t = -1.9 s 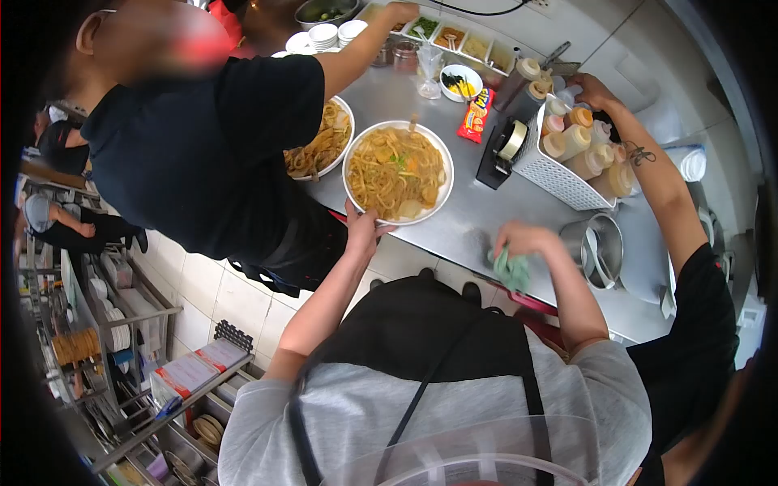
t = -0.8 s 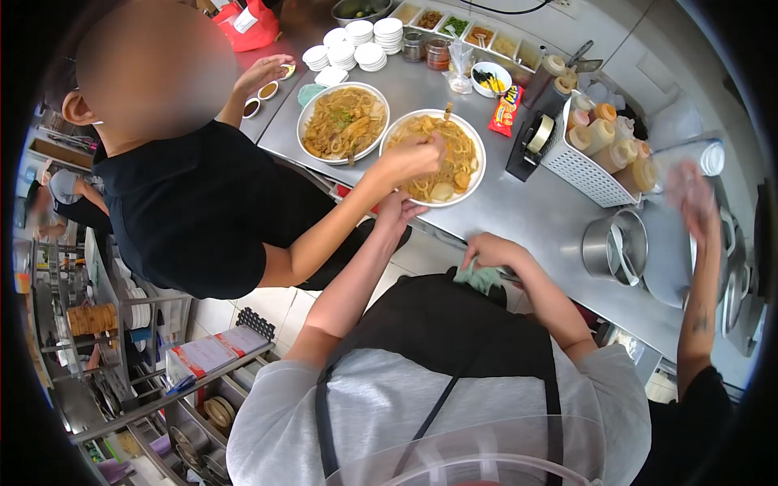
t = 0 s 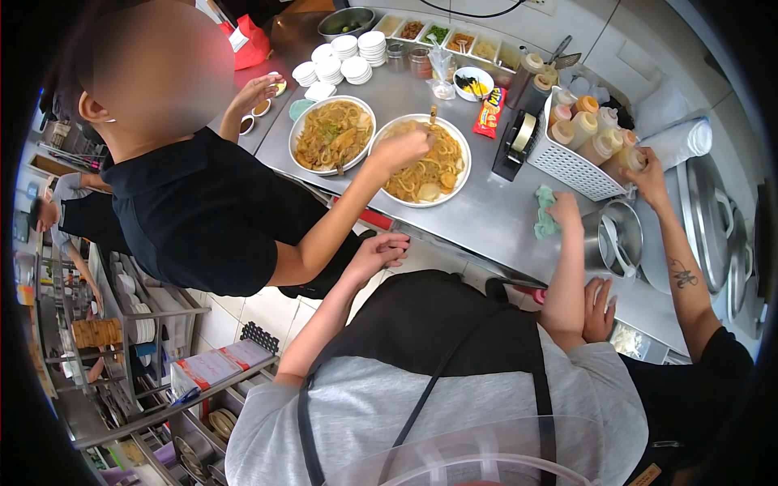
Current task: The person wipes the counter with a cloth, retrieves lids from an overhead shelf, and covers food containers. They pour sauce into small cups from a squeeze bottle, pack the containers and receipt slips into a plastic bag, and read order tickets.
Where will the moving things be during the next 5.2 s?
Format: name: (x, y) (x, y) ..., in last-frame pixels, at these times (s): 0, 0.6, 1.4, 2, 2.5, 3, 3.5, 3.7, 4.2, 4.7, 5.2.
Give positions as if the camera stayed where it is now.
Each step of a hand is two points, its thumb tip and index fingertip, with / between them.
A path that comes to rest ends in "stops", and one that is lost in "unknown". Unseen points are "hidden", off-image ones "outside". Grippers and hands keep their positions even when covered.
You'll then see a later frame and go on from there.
green wiping cloth: (546, 213) (437, 255) (493, 216) (493, 216) (493, 216) (493, 216) (493, 216) (494, 212) (496, 204) (538, 188) (538, 188)
white printed order ticket: hidden outside outside outside outside outside outside (409, 115) (455, 238) (478, 207) (480, 207)
left hand: (401, 252)/(406, 238) (424, 249)/(432, 237) (407, 261)/(415, 252) unknown
right hand: (543, 207)/(543, 198) (442, 247)/(432, 240) outside outside outside outside outside (430, 118)/(418, 94) (485, 217)/(484, 219) (492, 234)/(483, 223) (500, 232)/(493, 222)

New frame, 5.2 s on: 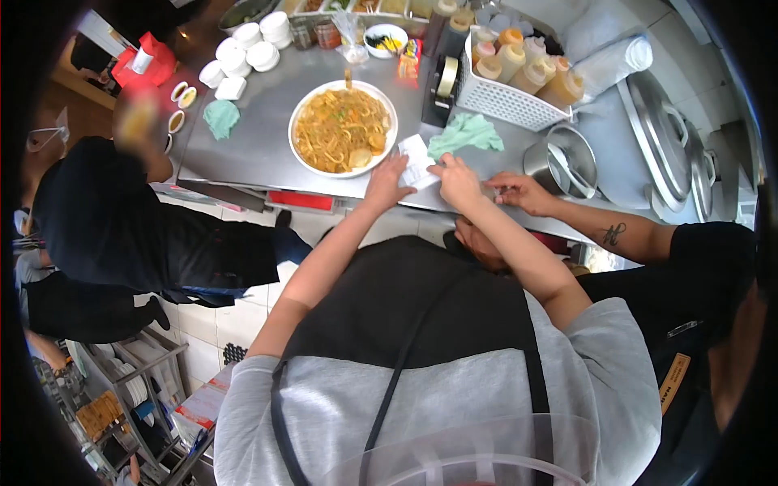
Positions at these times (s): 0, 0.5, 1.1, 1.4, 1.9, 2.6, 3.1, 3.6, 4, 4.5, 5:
white printed order ticket: (417, 162) (320, 88) hidden hidden hidden hidden hidden hidden hidden hidden hidden
white printed order ticket: hidden hidden hidden hidden hidden hidden outside (435, 20) (433, 20) hidden hidden
white printed order ticket: hidden hidden hidden hidden hidden hidden outside (437, 5) outside (352, 20) (461, 34)
left hand: (413, 193)/(407, 158) (329, 133)/(309, 95) (296, 229)/(287, 205) (326, 194)/(324, 174) unknown
right hand: (444, 181)/(434, 173) (353, 85)/(332, 76) unknown

